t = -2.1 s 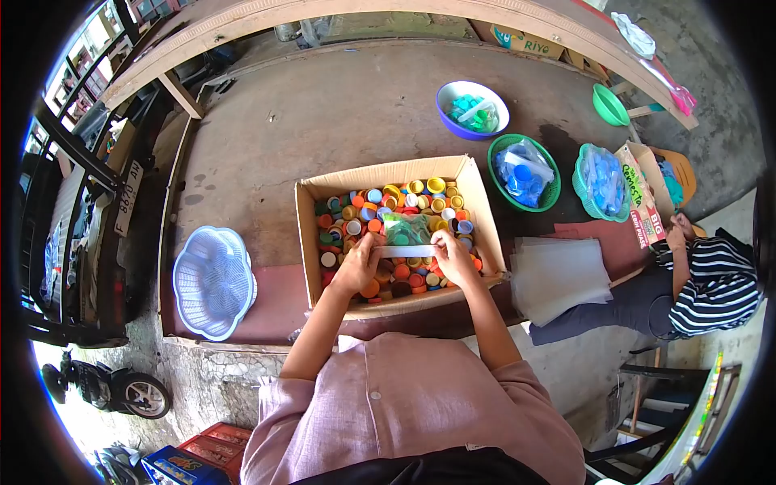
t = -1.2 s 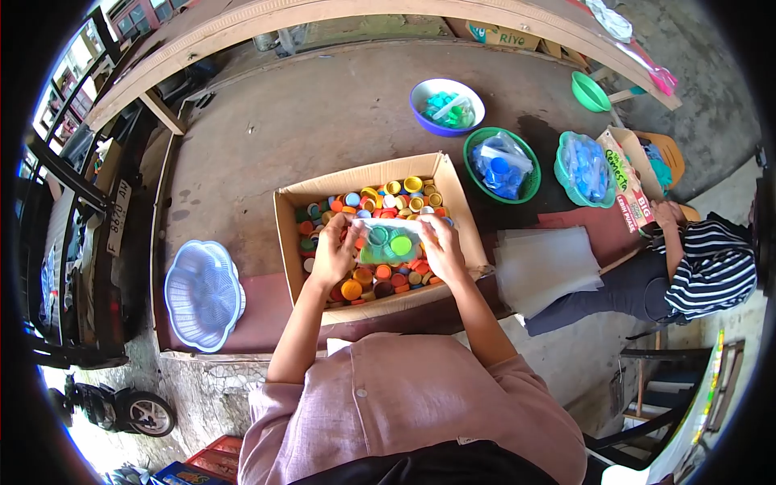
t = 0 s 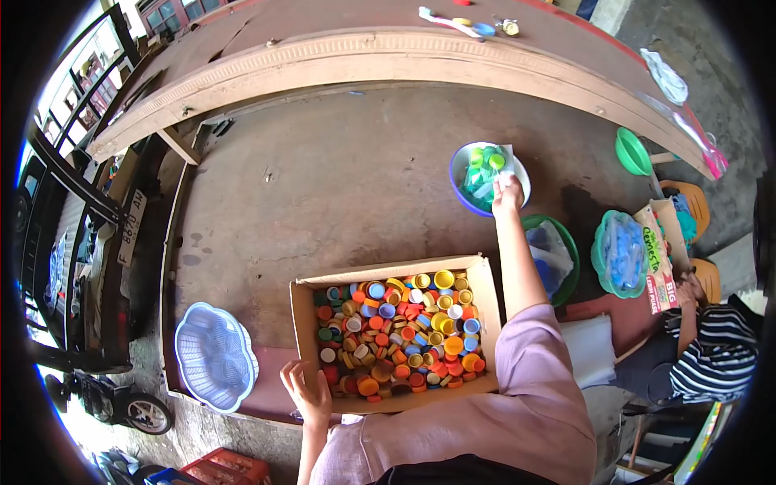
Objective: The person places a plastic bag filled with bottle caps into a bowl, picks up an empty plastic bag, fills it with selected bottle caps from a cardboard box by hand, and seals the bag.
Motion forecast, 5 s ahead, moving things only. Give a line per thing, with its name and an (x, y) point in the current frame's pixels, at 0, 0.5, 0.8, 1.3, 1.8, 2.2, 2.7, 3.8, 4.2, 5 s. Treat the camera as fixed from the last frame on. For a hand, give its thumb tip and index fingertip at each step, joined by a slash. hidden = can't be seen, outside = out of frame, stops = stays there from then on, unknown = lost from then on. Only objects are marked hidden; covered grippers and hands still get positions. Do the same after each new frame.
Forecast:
clear open plastic bag: hidden hidden hidden (543, 360) (591, 348) (414, 382) (415, 375) (413, 414) (374, 428) (352, 393)
left hand: (318, 371)/(305, 360) (317, 370)/(308, 362) (314, 369)/(304, 361) (314, 372)/(306, 365) (349, 388)/(334, 381) (394, 409)/(391, 395) (402, 400)/(403, 388) (389, 404)/(410, 399) (336, 416)/(361, 423) (356, 404)/(328, 380)
right hand: (509, 169)/(507, 167) (483, 180)/(489, 179) (502, 239)/(504, 229) (545, 359)/(553, 352) (566, 359)/(569, 344) (408, 397)/(406, 388) (411, 410)/(412, 394) (418, 419)/(408, 416) (392, 396)/(377, 402) (346, 402)/(329, 374)

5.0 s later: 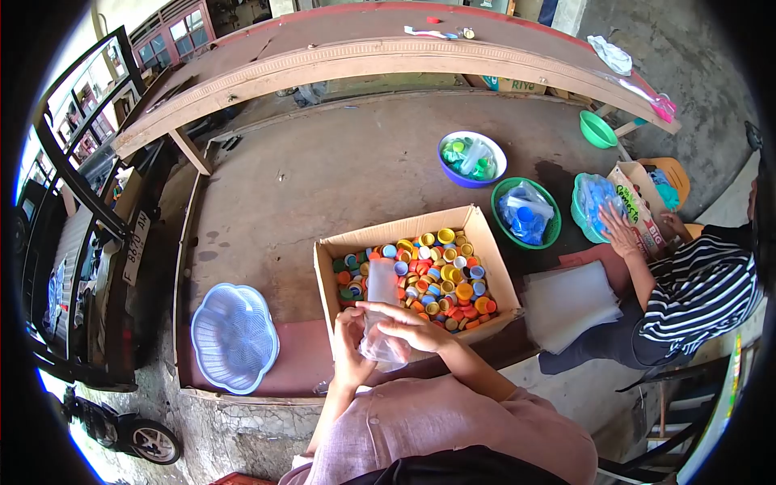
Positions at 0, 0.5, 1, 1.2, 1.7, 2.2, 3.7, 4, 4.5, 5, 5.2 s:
clear open plastic bag: (382, 318) (360, 297) (357, 287) (370, 273) (369, 275) (336, 333) (361, 372) (342, 370) (308, 358) (318, 343) (322, 344)
green bottle cap: hidden hidden hidden hidden hidden hidden hidden hidden hidden (356, 283) (332, 327)
left hand: (385, 337)/(359, 307) (357, 318)/(342, 311) (384, 318)/(365, 316) (396, 317)/(375, 317) (396, 330)/(386, 320) (390, 379)/(400, 321) (376, 390)/(373, 325) (357, 390)/(350, 329) (324, 375)/(283, 323) (332, 360)/(295, 309) (343, 360)/(307, 307)
right hand: (378, 321)/(359, 300) (387, 344)/(385, 338) (393, 328)/(389, 299) (393, 322)/(395, 294) (393, 308)/(391, 272) (385, 365)/(374, 353) (376, 377)/(365, 369) (355, 374)/(342, 366) (359, 297)/(350, 283) (356, 276)/(352, 273) (334, 319)/(333, 312)

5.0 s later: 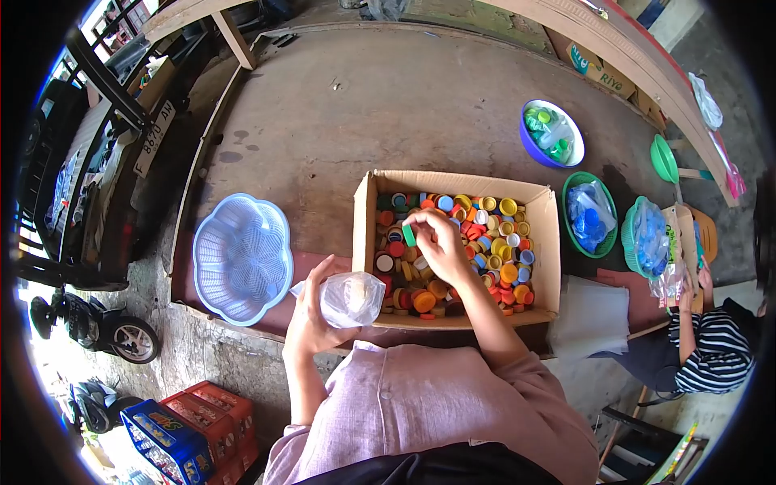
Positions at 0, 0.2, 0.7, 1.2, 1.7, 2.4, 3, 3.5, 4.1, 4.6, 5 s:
green bottle cap: (409, 235) (375, 291) (337, 305) (335, 308) (337, 306) (337, 307) (342, 305) hidden hidden hidden hidden
dark green bottle cap: (384, 202) (384, 202) (384, 202) (384, 202) (384, 202) (403, 217) (357, 300) hidden hidden hidden hidden
green bottle cap: hidden hidden hidden hidden hidden hidden (409, 201) (409, 201) (409, 201) (406, 214) (368, 284)
left hand: (358, 320)/(331, 253) (370, 323)/(346, 254) (357, 325)/(329, 261) (357, 331)/(330, 270) (360, 329)/(337, 269) (361, 327)/(337, 268) (371, 321)/(347, 262) (378, 319)/(349, 262) (372, 311)/(325, 259) (371, 313)/(329, 259) (378, 308)/(336, 256)
right hand: (411, 228)/(407, 223) (380, 281)/(382, 273) (421, 228)/(417, 224) (416, 243)/(409, 236) (427, 235)/(428, 227) (399, 223)/(409, 208) (366, 329)/(363, 302) (357, 325)/(361, 287) (391, 243)/(396, 239) (408, 217)/(414, 212) (384, 288)/(384, 281)

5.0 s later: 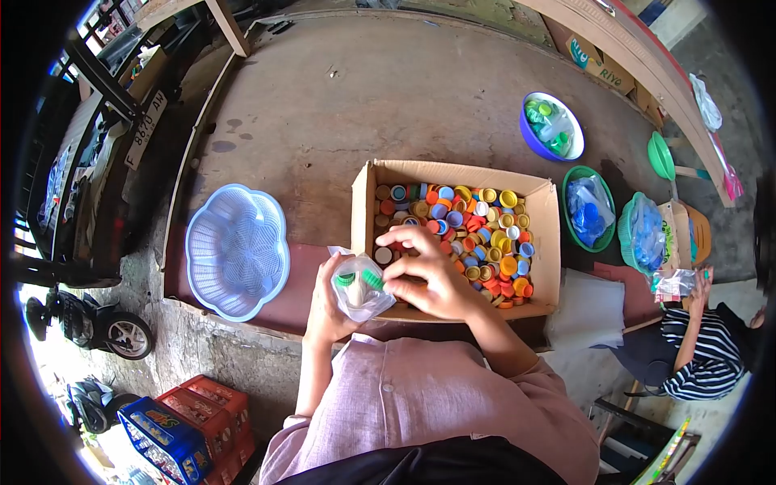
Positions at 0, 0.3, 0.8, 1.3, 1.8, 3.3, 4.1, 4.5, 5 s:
clear open plastic bag: (360, 289) (357, 293) (352, 292) (359, 291) (352, 297) (337, 295) stops
green bottle cap: (372, 280) (343, 291) (339, 293) hidden hidden hidden hidden hidden hidden
green bottle cap: (413, 192) (413, 192) (410, 194) (423, 256) (343, 288) hidden hidden hidden hidden
green bottle cap: hidden hidden hidden hidden hidden hidden hidden (428, 251) (442, 243)
left hand: (379, 302)/(336, 250) (373, 306)/(331, 256) (369, 312)/(324, 256) (371, 307)/(334, 254) (369, 317)/(326, 259) (357, 311)/(308, 258) (359, 314)/(310, 265) (367, 315)/(318, 263) (360, 314)/(314, 263)
right hand: (388, 284)/(387, 276) (406, 229)/(401, 219) (413, 199)/(415, 185) (425, 266)/(437, 250) (404, 225)/(401, 222) (436, 278)/(434, 256) (437, 259)/(437, 248) (432, 258)/(436, 245) (442, 248)/(452, 235)

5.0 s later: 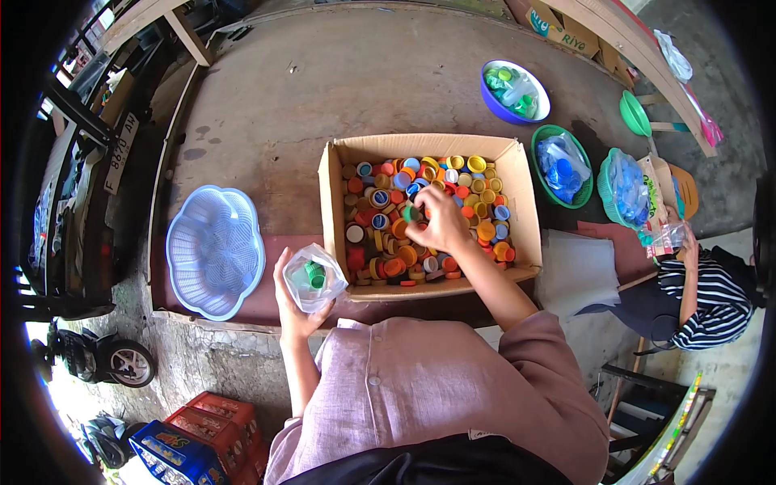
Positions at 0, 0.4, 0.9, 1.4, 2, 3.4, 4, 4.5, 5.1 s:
clear open plastic bag: (314, 279) (319, 283) (315, 282) (312, 282) (309, 288) (318, 290) (328, 297) (322, 289) (318, 265)
green bottle cap: (412, 213) (318, 280) (319, 281) (316, 278) hidden hidden hidden hidden hidden
left hand: (336, 293)/(284, 247) (340, 297)/(291, 250) (333, 296)/(288, 247) (332, 297)/(285, 250) (328, 301)/(278, 258) (341, 301)/(288, 258) (353, 307)/(298, 264) (349, 296)/(289, 260) (335, 263)/(289, 249)
right hand: (412, 219)/(421, 204) (326, 292)/(319, 268) (409, 260)/(391, 239) (443, 193)/(437, 177) (406, 218)/(398, 208) (370, 267)/(374, 232) (410, 257)/(429, 229) (470, 185)/(483, 172) (414, 264)/(419, 241)

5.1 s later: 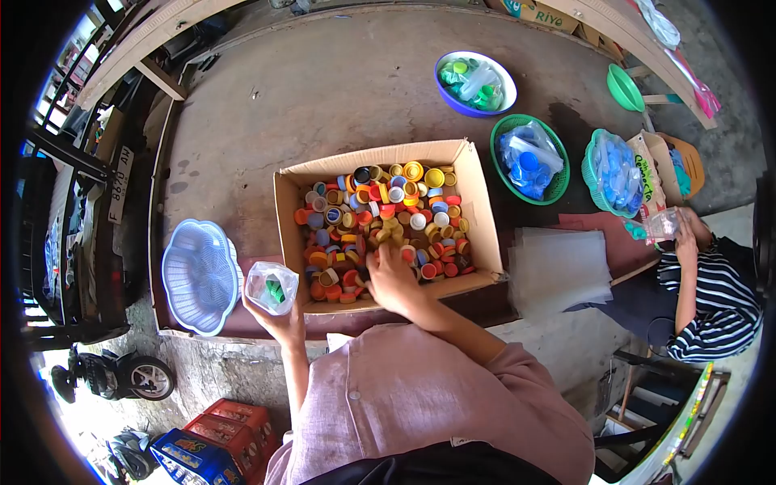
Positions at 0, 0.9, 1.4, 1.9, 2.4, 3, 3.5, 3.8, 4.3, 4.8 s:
clear open plastic bag: (272, 289) (280, 279) (281, 279) (281, 278) (281, 278) (281, 278) (281, 278) (281, 278) (249, 311) (318, 292)
right hand: (368, 278)/(372, 255) (378, 256)/(391, 226) (324, 247)/(321, 216) (397, 231)/(405, 212) (350, 233)/(352, 207) (404, 251)/(398, 232) (385, 230)/(372, 208) (381, 251)/(373, 225) (421, 220)/(421, 207) (385, 252)/(374, 236)

